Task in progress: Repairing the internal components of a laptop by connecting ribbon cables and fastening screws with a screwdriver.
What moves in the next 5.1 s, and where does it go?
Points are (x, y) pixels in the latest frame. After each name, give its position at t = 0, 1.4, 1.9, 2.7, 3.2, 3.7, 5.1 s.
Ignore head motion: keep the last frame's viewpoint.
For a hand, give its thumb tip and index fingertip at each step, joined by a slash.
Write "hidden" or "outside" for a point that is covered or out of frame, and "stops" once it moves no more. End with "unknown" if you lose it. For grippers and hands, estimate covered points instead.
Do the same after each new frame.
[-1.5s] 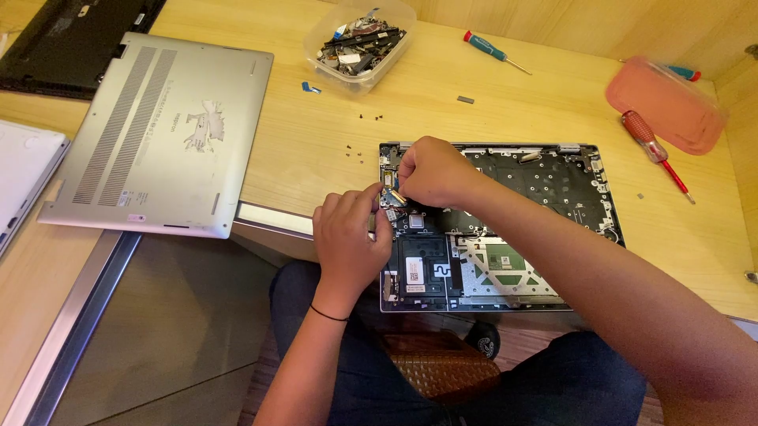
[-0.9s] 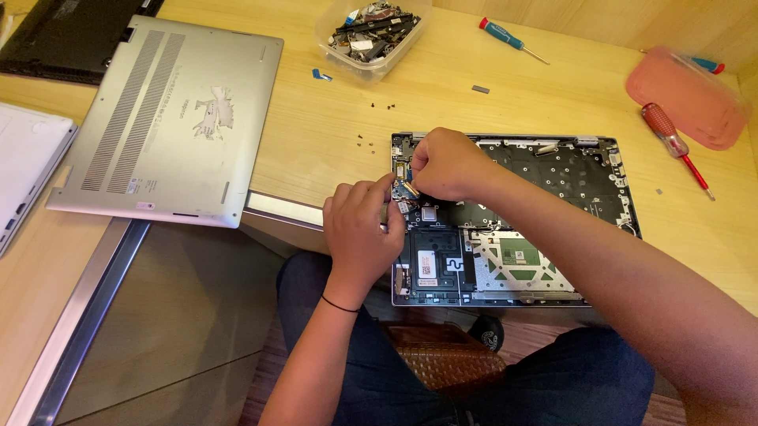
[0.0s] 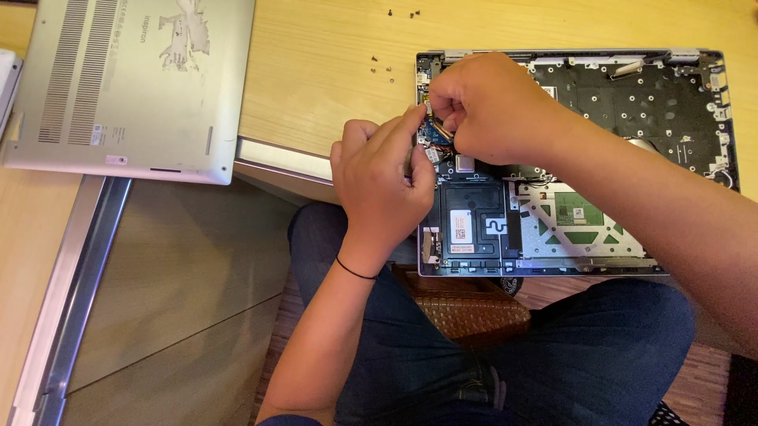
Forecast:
open laptop chassis: (576, 163) (557, 212) (561, 216) (583, 170) (577, 168) (577, 172) (591, 168)
black cable with metal connector: (443, 130) (696, 175) (572, 183) (450, 138) hidden hidden (458, 131)
left hand: (413, 155)/(422, 108) (489, 397)/(454, 295) (490, 402)/(459, 293) (451, 266)/(425, 207) (453, 270)/(425, 209) (443, 276)/(426, 218) (442, 121)/(452, 115)
right hand: (474, 123)/(453, 129) (666, 138)/(671, 137) (576, 186)/(578, 186) (467, 134)/(461, 143) (471, 131)/(473, 141) (472, 134)/(487, 131) (466, 130)/(467, 136)

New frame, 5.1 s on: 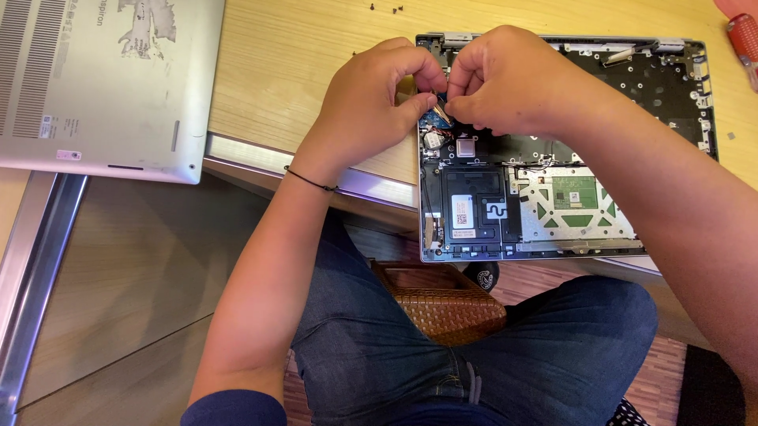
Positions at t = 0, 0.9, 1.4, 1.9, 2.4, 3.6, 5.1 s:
black cable with metal connector: (444, 111) (469, 115) (451, 107) (452, 115) (446, 112) (440, 107) hidden
left hand: (428, 101)/(439, 94) (449, 117)/(442, 95) (430, 105)/(438, 97) (446, 119)/(435, 111) (445, 122)/(439, 110) (435, 120)/(447, 113) (420, 113)/(442, 106)
right hand: (451, 110)/(453, 117) (444, 95)/(442, 90) (452, 97)/(445, 99) (453, 93)/(437, 98) (452, 102)/(447, 104) (460, 112)/(451, 119) (462, 120)/(459, 123)

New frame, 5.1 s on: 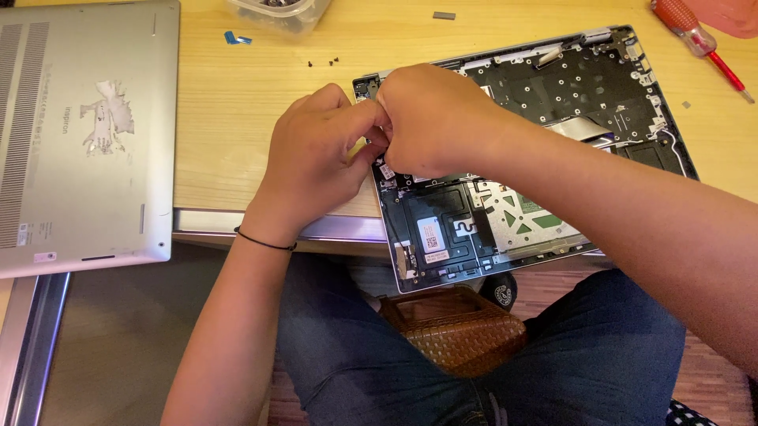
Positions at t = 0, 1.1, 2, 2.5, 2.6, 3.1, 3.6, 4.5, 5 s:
black cable with metal connector: hidden (377, 132) (375, 138) (376, 137) (378, 135) (408, 131) (390, 131) (396, 126) (431, 117)
left hand: (368, 148)/(383, 138) (366, 146)/(367, 135) (369, 145)/(368, 137) (369, 142)/(372, 132) (370, 146)/(371, 138) (374, 140)/(377, 135) (379, 129)/(379, 127) (381, 126)/(384, 104) (374, 126)/(375, 111)
right hand: (407, 146)/(405, 150) (393, 144)/(397, 150) (399, 149)/(398, 158) (402, 142)/(398, 149) (400, 144)/(397, 151) (415, 116)/(410, 125) (401, 136)/(396, 138) (400, 117)/(393, 117) (478, 112)/(455, 90)

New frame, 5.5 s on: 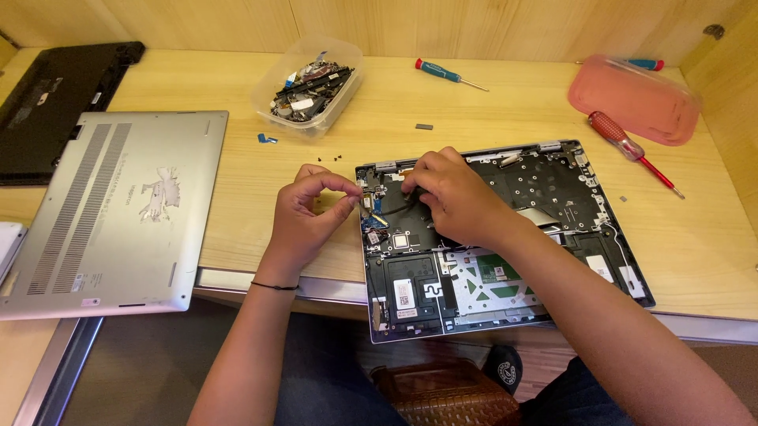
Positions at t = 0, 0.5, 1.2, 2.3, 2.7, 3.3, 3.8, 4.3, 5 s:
black cable with metal connector: (400, 208) (403, 216) (406, 222) (371, 230) (371, 232) (370, 239) (373, 239) (374, 238) (376, 218)
left hand: (358, 200)/(359, 191) (355, 216)/(365, 210) (362, 243)/(362, 236) (357, 226)/(355, 237) (367, 240)/(363, 234) (362, 238)/(362, 239) (368, 241)/(367, 237) (367, 239)/(366, 238) (363, 231)/(365, 223)
right hand: (420, 198)/(409, 196) (426, 202)/(410, 193) (426, 204)/(427, 198) (375, 232)/(369, 226) (377, 232)/(371, 231) (374, 243)/(366, 238) (380, 244)/(374, 238) (382, 245)/(370, 240) (384, 228)/(386, 234)

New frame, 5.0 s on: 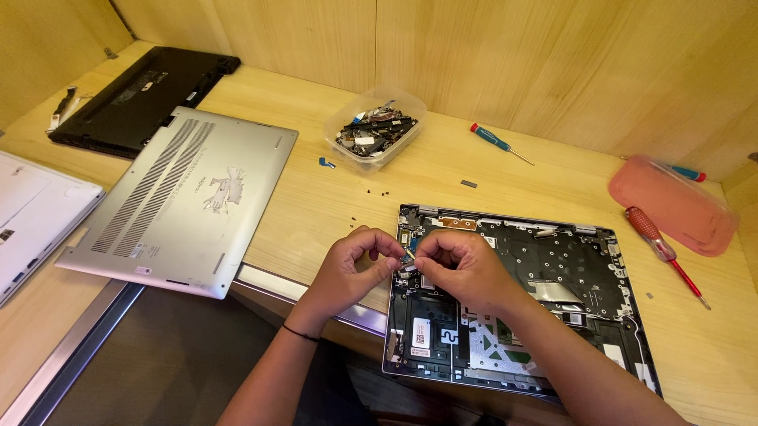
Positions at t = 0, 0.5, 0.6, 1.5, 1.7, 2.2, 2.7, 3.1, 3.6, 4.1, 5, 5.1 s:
right hand: (417, 265)/(418, 271) (411, 266)/(410, 264) (409, 267)/(406, 264) (416, 267)/(410, 272) (416, 270)/(410, 273) (411, 264)/(413, 264) (412, 250)/(416, 254) (414, 254)/(419, 258) (411, 257)/(422, 260) (418, 251)/(425, 255) (405, 260)/(416, 261) (408, 259)/(416, 261)

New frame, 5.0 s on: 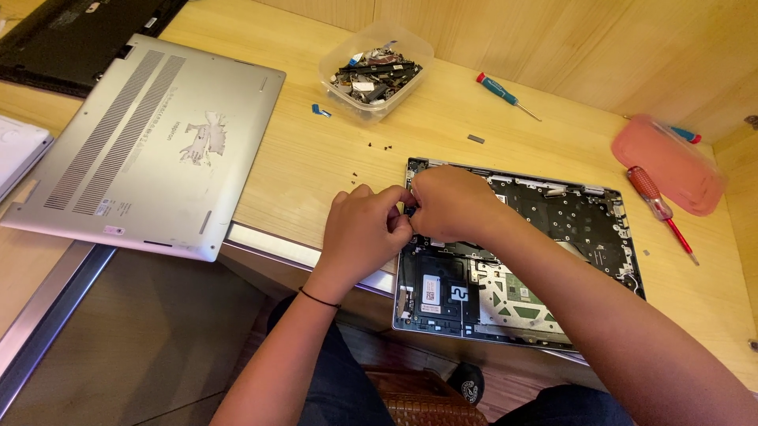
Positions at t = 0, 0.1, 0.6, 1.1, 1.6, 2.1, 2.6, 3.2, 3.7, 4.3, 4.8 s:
black cable with metal connector: (411, 208) (412, 208) (468, 230) (469, 230) (442, 222) (416, 213) (465, 223) (472, 220) (464, 225) hidden hidden
left hand: (401, 222)/(408, 202) (402, 220)/(408, 202) (401, 223)/(414, 205) (402, 226)/(405, 203) (402, 234)/(402, 214) (402, 232)/(401, 216) (398, 231)/(401, 218) (399, 230)/(403, 218) (400, 231)/(403, 217) (400, 240)/(403, 217) (399, 241)/(403, 219)
right hand: (417, 218)/(428, 220) (421, 217)/(428, 219) (424, 207)/(436, 209) (417, 212)/(433, 212) (420, 213)/(428, 215) (426, 206)/(439, 207) (428, 198)/(441, 203) (430, 197)/(443, 203) (430, 202)/(437, 209) (430, 199)/(438, 204) (427, 202)/(431, 199)

